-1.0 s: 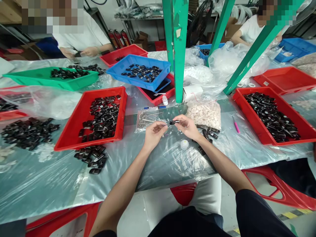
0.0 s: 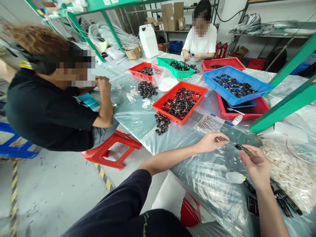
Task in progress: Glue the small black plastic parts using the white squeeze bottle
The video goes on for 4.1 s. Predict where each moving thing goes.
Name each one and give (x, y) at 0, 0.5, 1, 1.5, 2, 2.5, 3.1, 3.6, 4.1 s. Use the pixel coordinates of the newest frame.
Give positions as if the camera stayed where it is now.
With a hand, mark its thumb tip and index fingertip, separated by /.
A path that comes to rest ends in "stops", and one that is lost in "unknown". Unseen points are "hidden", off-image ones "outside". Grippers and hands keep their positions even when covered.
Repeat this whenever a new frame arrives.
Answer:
left hand: (230, 143)/(230, 142) (231, 144)/(230, 143) (235, 149)/(231, 148) (235, 150)/(231, 149) (235, 150)/(231, 149) (234, 150)/(230, 149) (235, 150)/(230, 147) (232, 145)/(228, 144) (229, 154)/(231, 155)

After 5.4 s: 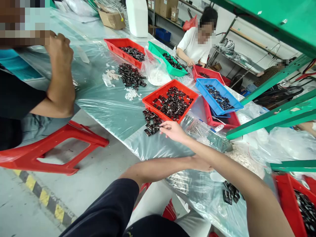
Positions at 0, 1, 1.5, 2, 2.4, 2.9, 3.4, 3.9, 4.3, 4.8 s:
white squeeze bottle: (217, 176) (216, 174) (220, 164) (218, 149) (215, 147) (213, 146) (214, 146) (214, 146) (214, 146) (217, 148)
small black plastic part: (158, 128) (142, 123) stops
small black plastic part: hidden hidden (228, 174) (233, 150) (230, 154) (229, 155) (235, 154) (223, 162) (227, 162) (237, 158)
left hand: (215, 166)/(217, 169) (221, 182)/(224, 174) (227, 170)/(226, 165) (225, 150)/(223, 149) (223, 148)/(220, 147) (221, 147)/(218, 145) (221, 146)/(217, 145) (222, 147)/(218, 145) (222, 148)/(219, 145) (225, 151)/(219, 146)
right hand: (160, 128)/(158, 127) (235, 184)/(233, 183) (226, 173)/(227, 173) (233, 150)/(228, 148) (228, 154)/(225, 153) (227, 154)/(224, 152) (235, 153)/(228, 154) (220, 158)/(218, 164) (224, 156)/(222, 162) (236, 157)/(233, 156)

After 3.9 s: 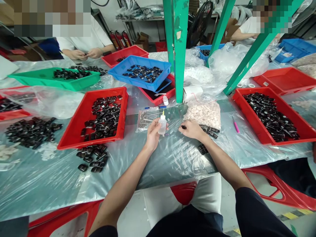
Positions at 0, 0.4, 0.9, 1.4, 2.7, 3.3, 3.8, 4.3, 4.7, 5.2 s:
white squeeze bottle: (162, 125) (162, 125) (165, 124) (164, 126) (160, 124) (153, 120) stops
small black plastic part: (184, 127) (185, 125) (182, 118) (182, 118) (179, 121) (171, 127) stops
left hand: (162, 123)/(163, 121) (162, 123)/(163, 121) (164, 124)/(164, 121) (165, 124)/(166, 123) (166, 126)/(161, 121) (155, 119)/(157, 120) stops
right hand: (180, 126)/(183, 132) (178, 124)/(182, 129) (179, 120)/(181, 118) (182, 117)/(180, 119) (180, 119)/(176, 122) (172, 127)/(168, 128) stops

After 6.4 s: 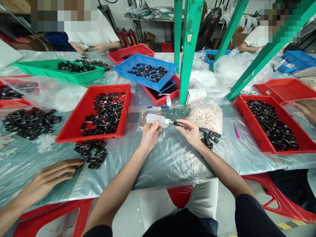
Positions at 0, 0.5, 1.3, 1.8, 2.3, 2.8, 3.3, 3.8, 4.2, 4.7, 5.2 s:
white squeeze bottle: (157, 120) (157, 120) (156, 121) (156, 120) (159, 121) (166, 125) (181, 141) (182, 145) stops
small black plastic part: (178, 124) (178, 123) (178, 123) (178, 123) (180, 121) (183, 118) (188, 115) (182, 124) (178, 126) (181, 122) (177, 123)
left hand: (159, 120)/(159, 121) (160, 121)/(159, 121) (160, 121)/(159, 119) (159, 121)/(159, 119) (158, 118)/(160, 119) (168, 125)/(165, 121) (183, 146)/(182, 138) (177, 142)/(180, 136) (176, 136)/(178, 136) (178, 138)/(179, 139) (171, 129)/(171, 130)
right hand: (176, 126)/(175, 122) (177, 126)/(176, 122) (176, 127)/(176, 122) (177, 126)/(176, 121) (178, 124)/(179, 119) (184, 119)/(180, 117) (190, 113)/(187, 117) (181, 124)/(180, 125) (176, 125)/(178, 128) (179, 120)/(181, 123) (178, 123)/(177, 125)

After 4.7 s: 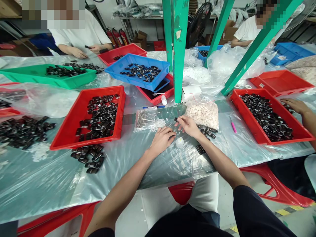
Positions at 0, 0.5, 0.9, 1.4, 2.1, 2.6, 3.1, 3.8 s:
small black plastic part: (177, 120) (174, 122) (172, 123) (171, 125) (172, 126) (173, 127) stops
left hand: (175, 137)/(177, 137) (168, 128)/(168, 128) (168, 126)/(167, 127) (169, 126)/(167, 126) (168, 127)/(167, 126) (170, 129)/(170, 129) stops
right hand: (175, 118)/(177, 121) (174, 122)/(173, 123) (173, 124)/(171, 125) (172, 125)/(170, 127) (172, 124)/(171, 128) (173, 123)/(171, 127) (173, 124)/(172, 129) (172, 125)/(172, 130)

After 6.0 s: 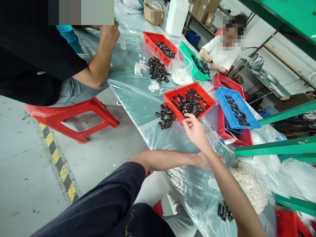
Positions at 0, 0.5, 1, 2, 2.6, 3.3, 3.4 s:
small black plastic part: (221, 212) (221, 212) (222, 213) (224, 214) (239, 224) (248, 209) (250, 202)
right hand: (184, 122)/(183, 116) (250, 188)/(245, 184) (227, 211)/(229, 218) (226, 215)/(224, 223) (240, 222)/(232, 229) (253, 214)/(249, 215) (257, 208)/(253, 211)

